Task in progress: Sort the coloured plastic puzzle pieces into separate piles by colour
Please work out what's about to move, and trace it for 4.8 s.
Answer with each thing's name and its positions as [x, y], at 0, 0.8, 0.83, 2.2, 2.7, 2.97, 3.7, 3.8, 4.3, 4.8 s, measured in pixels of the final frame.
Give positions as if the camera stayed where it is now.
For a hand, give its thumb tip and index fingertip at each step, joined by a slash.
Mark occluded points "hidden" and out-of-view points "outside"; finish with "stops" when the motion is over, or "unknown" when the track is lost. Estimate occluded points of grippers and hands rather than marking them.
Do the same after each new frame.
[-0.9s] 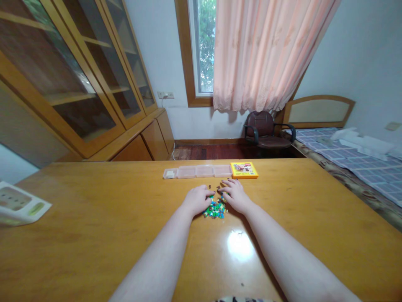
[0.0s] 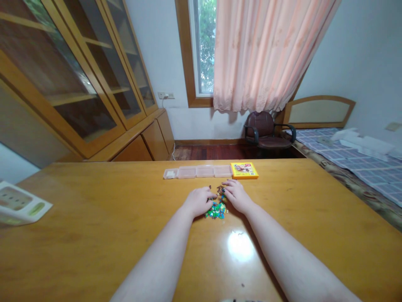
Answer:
left hand: [211, 201]/[218, 198] [214, 204]/[221, 205] [214, 205]/[221, 205] [215, 204]/[221, 204] [215, 204]/[222, 203] [213, 203]/[220, 202] [210, 196]/[214, 194] [210, 197]/[214, 196] [206, 196]/[209, 197] [203, 201]/[207, 205]
right hand: [224, 190]/[219, 191] [223, 193]/[220, 201] [223, 193]/[220, 201] [224, 191]/[222, 200] [223, 191]/[222, 200] [223, 192]/[225, 203] [223, 192]/[221, 201] [222, 194]/[220, 202] [221, 195]/[217, 197] [218, 201]/[213, 199]

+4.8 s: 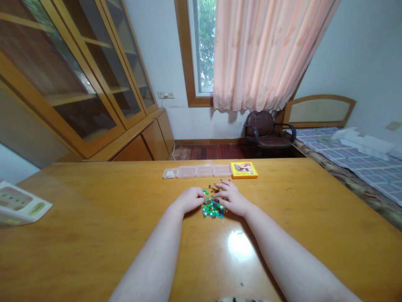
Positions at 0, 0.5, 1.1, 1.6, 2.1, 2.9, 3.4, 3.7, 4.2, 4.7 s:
left hand: [202, 201]/[206, 204] [203, 200]/[209, 202] [204, 200]/[210, 200] [205, 200]/[212, 196] [206, 203]/[215, 203] [208, 203]/[215, 204] [208, 200]/[215, 196] [208, 202]/[215, 200] [207, 199]/[213, 194] [210, 203]/[217, 199]
right hand: [218, 201]/[213, 199] [219, 198]/[215, 198] [217, 199]/[213, 196] [218, 198]/[215, 200] [219, 199]/[216, 204] [218, 199]/[217, 204] [219, 195]/[216, 194] [220, 193]/[218, 196] stops

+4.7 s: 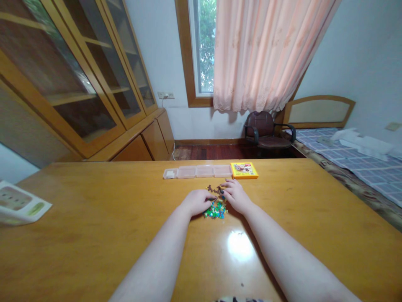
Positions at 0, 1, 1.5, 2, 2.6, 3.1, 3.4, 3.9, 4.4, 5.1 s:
green, blue and white plastic puzzle pieces: [216, 211] [216, 211] [216, 211] [216, 211] [216, 211] [216, 211] [220, 209] [216, 201] [214, 204] [211, 213]
left hand: [210, 203]/[217, 199] [202, 193]/[204, 195] [207, 197]/[213, 192] [207, 195]/[212, 193] [207, 203]/[212, 206] [207, 208]/[206, 215] [214, 208]/[220, 208] [220, 235]/[236, 229] [231, 236]/[234, 214] [210, 209]/[211, 191]
right hand: [222, 191]/[218, 194] [221, 194]/[217, 192] [220, 195]/[217, 195] [222, 190]/[220, 192] [220, 194]/[219, 200] [221, 192]/[220, 200] [226, 187]/[223, 195] stops

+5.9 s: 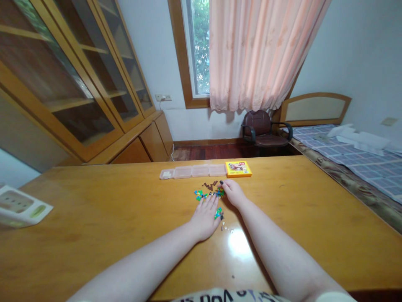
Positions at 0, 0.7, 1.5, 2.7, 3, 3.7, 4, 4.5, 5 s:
left hand: [220, 216]/[219, 198] [233, 241]/[236, 216] [206, 203]/[209, 189] [202, 203]/[201, 191] [199, 199]/[194, 186] [200, 208]/[193, 192] [201, 210]/[196, 195] [205, 208]/[204, 192] [206, 205]/[207, 194]
right hand: [222, 183]/[218, 188] [225, 180]/[221, 183] [218, 187]/[216, 192] [215, 191]/[215, 197] [216, 189]/[215, 194] [217, 188]/[218, 196] [216, 189]/[216, 196] [218, 186]/[219, 194] [219, 191]/[213, 192]

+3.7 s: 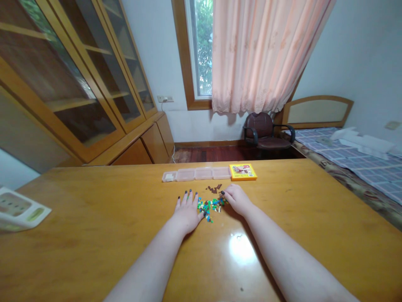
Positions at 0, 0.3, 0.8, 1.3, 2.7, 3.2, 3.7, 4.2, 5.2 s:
left hand: [204, 212]/[196, 195] [205, 215]/[199, 199] [209, 212]/[208, 196] [210, 209]/[211, 198] [203, 205]/[208, 200] [212, 211]/[219, 201] [213, 212]/[218, 201] [212, 210]/[215, 199] [214, 213]/[211, 198]

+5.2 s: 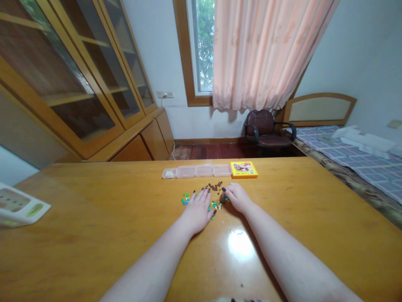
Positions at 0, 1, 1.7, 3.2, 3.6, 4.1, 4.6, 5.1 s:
green, blue and white plastic puzzle pieces: [202, 203] [198, 201] [192, 199] [192, 199] [191, 199] [198, 204] [205, 210] [206, 210]
left hand: [214, 211]/[211, 195] [208, 208]/[212, 204] [212, 206]/[219, 202] [211, 210]/[219, 207] [211, 209]/[219, 200] [207, 208]/[216, 203] [203, 204]/[210, 208] [202, 203]/[210, 204]
right hand: [224, 189]/[222, 199] [221, 193]/[221, 203] [220, 191]/[223, 199] [221, 195]/[227, 205] [220, 201]/[227, 210] [221, 196]/[224, 202] [216, 207]/[210, 203] [216, 204]/[218, 206]

